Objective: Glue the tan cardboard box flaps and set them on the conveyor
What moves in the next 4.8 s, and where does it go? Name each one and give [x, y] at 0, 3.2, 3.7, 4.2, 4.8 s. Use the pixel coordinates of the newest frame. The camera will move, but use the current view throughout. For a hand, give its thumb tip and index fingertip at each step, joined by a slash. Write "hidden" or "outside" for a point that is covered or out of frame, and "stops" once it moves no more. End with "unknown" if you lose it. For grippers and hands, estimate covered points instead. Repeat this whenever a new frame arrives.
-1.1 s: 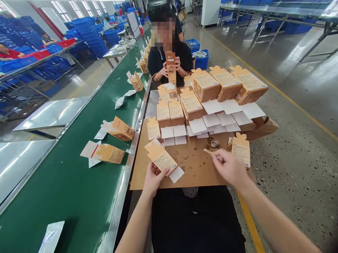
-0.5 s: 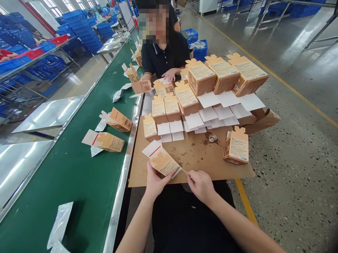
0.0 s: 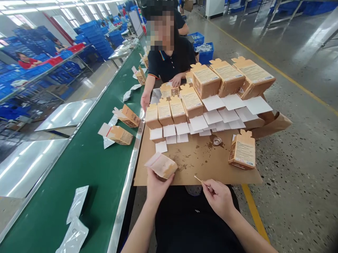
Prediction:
thin glue swab: [199, 180] [204, 173] [213, 171] [211, 162] [189, 183]
tan cardboard box: [163, 166] [128, 89] stops
tan cardboard box: hidden [102, 179] [98, 162] stops
tan cardboard box: hidden [147, 108] [147, 108] [144, 121] [167, 156]
left hand: [170, 172]/[154, 166] [124, 176]/[101, 184] [125, 160]/[119, 158] [145, 126]/[143, 123] [174, 164]/[166, 158]
right hand: [205, 182]/[204, 191] [209, 176]/[208, 182] [218, 175]/[216, 180] [216, 166]/[214, 171] [191, 181]/[191, 190]

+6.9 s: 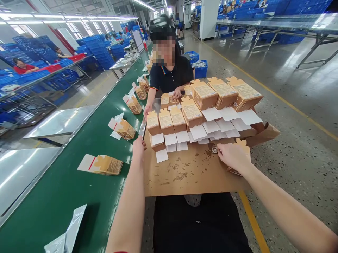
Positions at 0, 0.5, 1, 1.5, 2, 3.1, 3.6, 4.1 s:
thin glue swab: [217, 148] [219, 148] [214, 164] [190, 182] [201, 179] [214, 177] [213, 177] [193, 185]
tan cardboard box: [153, 123] [156, 132] [160, 145] [166, 163] [177, 170] [128, 121] stops
tan cardboard box: [157, 144] [157, 144] [157, 144] [157, 144] [157, 144] [157, 144] [159, 148] [161, 162]
right hand: [220, 150]/[220, 155] [226, 150]/[226, 155] [218, 166]/[218, 173] [194, 184]/[193, 193] [204, 180]/[203, 188] [218, 180]/[217, 188] [218, 180]/[217, 187] [198, 186]/[197, 194]

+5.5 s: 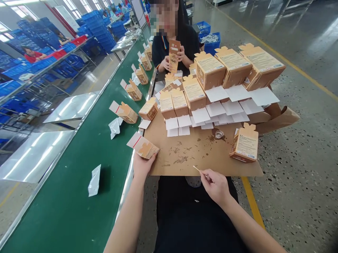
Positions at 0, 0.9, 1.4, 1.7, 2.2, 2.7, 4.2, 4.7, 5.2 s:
thin glue swab: [197, 169] [207, 167] [210, 166] [210, 165] [210, 169] [188, 167] [201, 165] [223, 150] [221, 134]
tan cardboard box: [144, 147] [129, 86] stops
tan cardboard box: hidden [152, 102] [153, 109] [153, 111] [140, 134] [167, 150] [109, 152] [120, 113] [120, 113]
tan cardboard box: [149, 109] [149, 109] [149, 109] [149, 109] [149, 109] [149, 109] [149, 109] [149, 109] [147, 140]
left hand: [156, 154]/[145, 149] [143, 135]/[129, 128] [162, 129]/[152, 122] [147, 118]/[144, 117] [147, 139]/[146, 132] [174, 158]/[165, 152] [126, 154]/[106, 155] [146, 125]/[145, 126] [152, 147]/[149, 140]
right hand: [202, 171]/[201, 179] [211, 170]/[212, 178] [215, 170]/[214, 177] [215, 168]/[214, 176] [215, 172]/[212, 178] [191, 170]/[191, 177] [205, 167]/[206, 174] [229, 154]/[227, 158] [226, 136]/[227, 141]

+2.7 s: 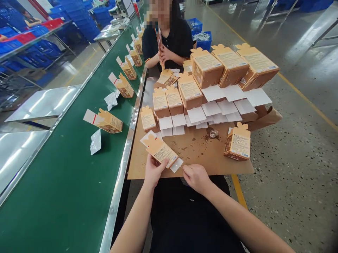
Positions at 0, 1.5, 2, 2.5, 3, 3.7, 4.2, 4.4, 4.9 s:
thin glue swab: [182, 167] [196, 164] [216, 149] [214, 133] [178, 168] [195, 165] [197, 167] [197, 166] [200, 163]
tan cardboard box: [161, 150] [94, 155] [107, 111] stops
tan cardboard box: [148, 118] [148, 118] [148, 118] [139, 141] [158, 148] [165, 157] [89, 169] [89, 167] [92, 152]
left hand: [168, 158]/[159, 151] [115, 155]/[91, 158] [137, 124]/[136, 125] [144, 147]/[140, 140] [167, 156]/[154, 149] [172, 165]/[159, 156] [118, 162]/[91, 164] [112, 165]/[87, 166] [112, 164]/[87, 170]
right hand: [185, 169]/[185, 176] [200, 166]/[200, 172] [222, 152]/[220, 156] [218, 135]/[220, 140] [180, 169]/[180, 176] [199, 167]/[197, 174] [201, 169]/[200, 175] [201, 169]/[201, 175] [205, 166]/[204, 171]

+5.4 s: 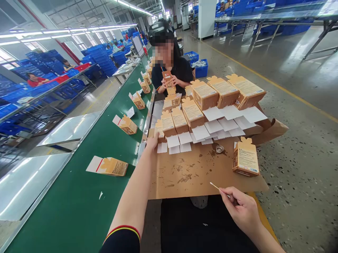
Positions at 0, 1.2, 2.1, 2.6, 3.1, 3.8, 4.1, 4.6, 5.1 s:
thin glue swab: [214, 186] [193, 180] [203, 186] [206, 183] [220, 155] [221, 149] [187, 184] [199, 180] [202, 184]
tan cardboard box: [160, 131] [171, 171] [111, 180] [124, 145] stops
tan cardboard box: hidden [159, 129] [159, 129] [159, 129] [147, 139] [167, 162] [167, 165] [173, 174] [140, 174]
left hand: [158, 130]/[156, 133] [176, 181]/[160, 171] [121, 178]/[98, 183] [142, 150]/[137, 149] [144, 145]/[145, 145] [172, 170]/[165, 164] [175, 174]/[165, 164] [179, 183]/[164, 173] [152, 177]/[133, 175]
right hand: [221, 190]/[219, 197] [198, 184]/[197, 192] [209, 189]/[208, 198] [213, 186]/[212, 195] [226, 160]/[224, 168] [224, 150]/[224, 156] [192, 186]/[191, 193] [205, 183]/[202, 190] [207, 186]/[207, 196]

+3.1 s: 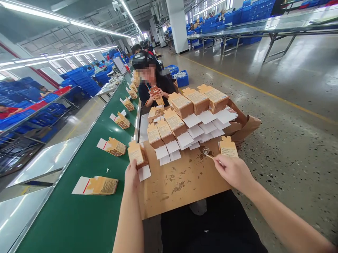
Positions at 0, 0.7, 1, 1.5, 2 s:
thin glue swab: [210, 157] [211, 150] [185, 193] [195, 186] [198, 189]
tan cardboard box: [137, 154] [159, 174] [161, 177] [167, 185] [134, 193]
left hand: [135, 161]/[138, 161] [167, 182]/[160, 177] [170, 185]/[160, 177] [177, 193]/[160, 186] [148, 193]/[127, 197]
right hand: [215, 160]/[216, 168] [213, 151]/[215, 156] [190, 193]/[190, 201] [201, 188]/[200, 195] [203, 190]/[205, 200]

